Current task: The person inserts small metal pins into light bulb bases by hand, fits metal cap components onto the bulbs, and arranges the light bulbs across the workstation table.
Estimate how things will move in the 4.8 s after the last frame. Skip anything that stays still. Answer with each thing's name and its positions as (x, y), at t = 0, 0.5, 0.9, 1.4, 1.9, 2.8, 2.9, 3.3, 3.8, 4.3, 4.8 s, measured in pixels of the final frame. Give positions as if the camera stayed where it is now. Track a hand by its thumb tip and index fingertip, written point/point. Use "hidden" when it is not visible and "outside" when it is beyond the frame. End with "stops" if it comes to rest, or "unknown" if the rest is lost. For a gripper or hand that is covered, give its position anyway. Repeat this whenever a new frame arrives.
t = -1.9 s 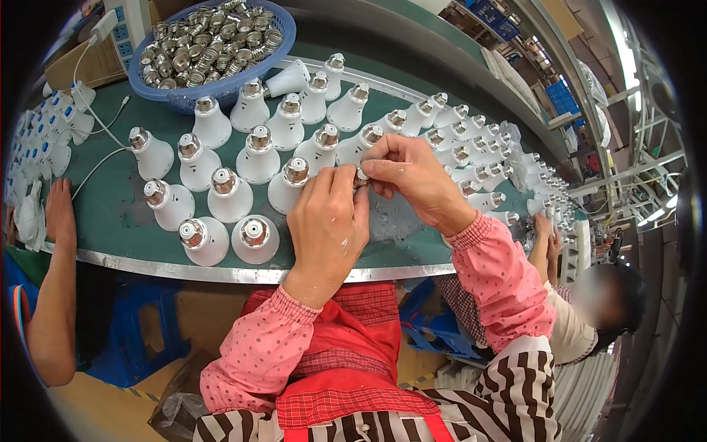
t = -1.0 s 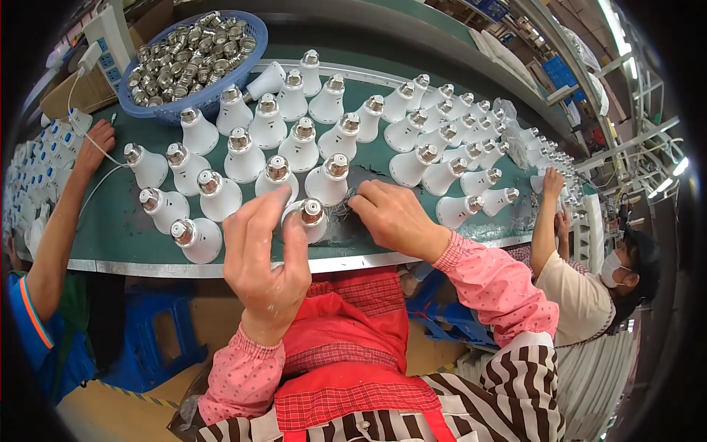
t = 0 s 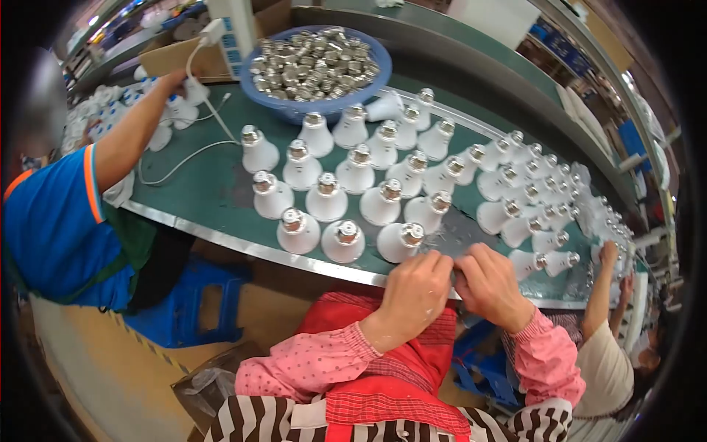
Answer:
white light bulb with metal base: (344, 240) (344, 240) (344, 240) (344, 240) (344, 240) (344, 240) (344, 240) (344, 240) (344, 240) (344, 240) (441, 285)
small bunch of thin metal pins: (454, 269) (454, 271) (449, 273) (450, 285) (453, 281) (451, 285) (451, 285) (449, 288) (445, 287) (432, 269) (502, 268)
left hand: (441, 276)/(442, 270) (449, 274)/(445, 270) (445, 283)/(439, 283) (443, 290)/(439, 293) (450, 284)/(446, 290) (444, 289)/(443, 292) (442, 287)/(443, 291) (444, 294)/(442, 301) (442, 294)/(435, 299) (353, 256)/(337, 227) (450, 291)/(455, 260)
right hand: (462, 277)/(463, 266) (462, 273)/(466, 270) (457, 278)/(458, 274) (462, 290)/(466, 283) (462, 282)/(463, 275) (458, 291)/(462, 282) (458, 294)/(462, 283) (454, 292)/(458, 290) (454, 291)/(458, 285) (433, 271)/(435, 271) (499, 271)/(500, 271)

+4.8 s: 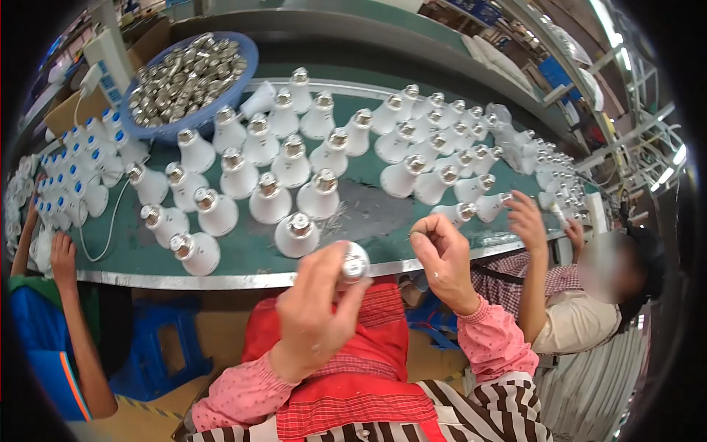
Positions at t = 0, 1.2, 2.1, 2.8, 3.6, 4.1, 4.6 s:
white light bulb with metal base: (349, 269) (400, 237) (400, 235) (407, 233) (417, 233) (440, 216) (440, 216)
left hand: (354, 275)/(343, 242) (400, 247)/(399, 218) (403, 245)/(398, 218) (403, 249)/(398, 222) (420, 249)/(412, 220) (398, 257)/(401, 221) (310, 251)/(286, 209)
right hand: (413, 236)/(414, 236) (421, 238)/(420, 226) (412, 225)/(415, 222) (413, 220)/(418, 223) (456, 222)/(452, 223) (450, 258)/(446, 254) (391, 234)/(388, 216)

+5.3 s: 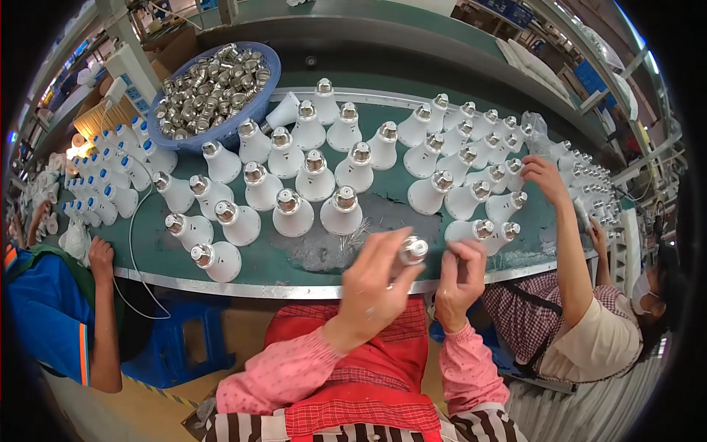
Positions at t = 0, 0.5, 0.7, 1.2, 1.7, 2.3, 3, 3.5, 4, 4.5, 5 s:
white light bulb with metal base: (408, 255) (435, 232) stops
white light bulb with metal base: (341, 211) (341, 211) (341, 211) (393, 198) (398, 185) stops
small bunch of thin metal pins: hidden hidden hidden hidden hidden hidden hidden hidden (356, 234) (359, 243) (356, 257)
left hand: (412, 262)/(407, 227) (374, 245)/(366, 207) (352, 223)/(332, 184) (399, 202)/(391, 175) (381, 189)/(384, 160) (325, 72)/(325, 63) (223, 111)/(228, 76) (305, 307)/(304, 299) (315, 307)/(311, 300) (356, 255)/(351, 244) (352, 265)/(351, 268)
right hand: (448, 254)/(450, 245) (439, 279)/(442, 274) (420, 275)/(422, 269) (408, 268)/(409, 264) (406, 273)/(407, 263) (406, 265)/(404, 250) (402, 267)/(400, 255) (379, 236)/(381, 231) (368, 233)/(368, 226) (361, 236)/(361, 240) (367, 262)/(370, 253)

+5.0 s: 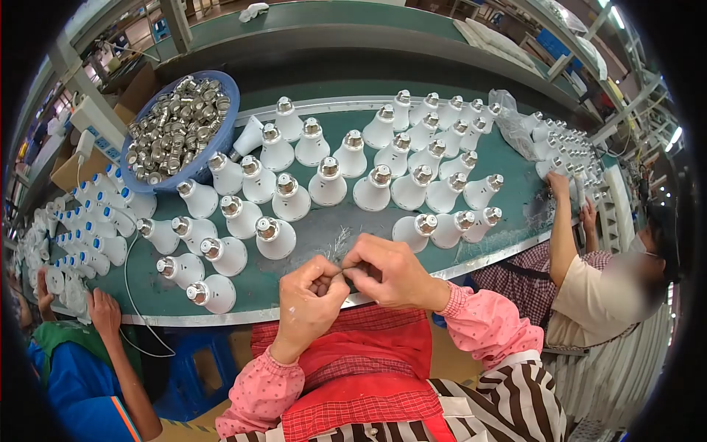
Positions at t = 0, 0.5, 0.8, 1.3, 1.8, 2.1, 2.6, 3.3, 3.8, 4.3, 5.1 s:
small bunch of thin metal pins: (341, 271) (322, 282) (336, 285) (338, 273) (346, 280) (345, 272) (344, 269) hidden hidden hidden hidden
left hand: (339, 278)/(338, 281) (319, 288)/(319, 292) (330, 289)/(326, 295) (334, 278)/(333, 282) (341, 285)/(339, 289) (343, 279)/(342, 282) (342, 274)/(341, 279) (335, 182)/(315, 153) (334, 181)/(321, 158) stops
right hand: (352, 274)/(354, 265) (356, 298)/(356, 293) (343, 286)/(343, 276) (351, 277)/(347, 263) (354, 281)/(351, 275) (360, 272)/(354, 268) (356, 268)/(349, 264) (338, 160)/(339, 153) stops

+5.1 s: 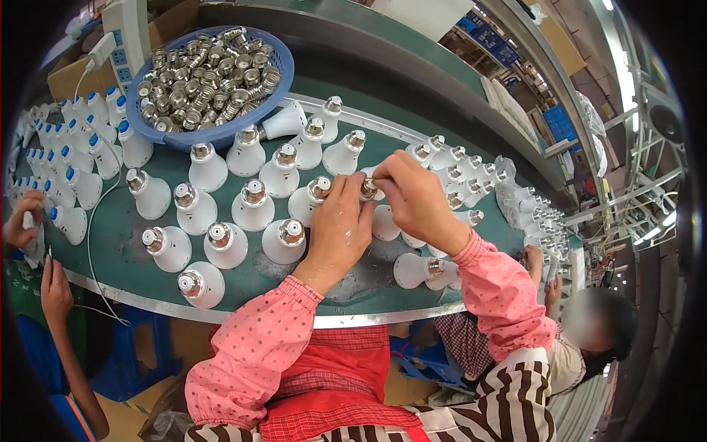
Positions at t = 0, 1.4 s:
left hand: (369, 204)/(364, 179) (359, 215)/(359, 183)
right hand: (383, 186)/(384, 179) (365, 287)/(358, 277)

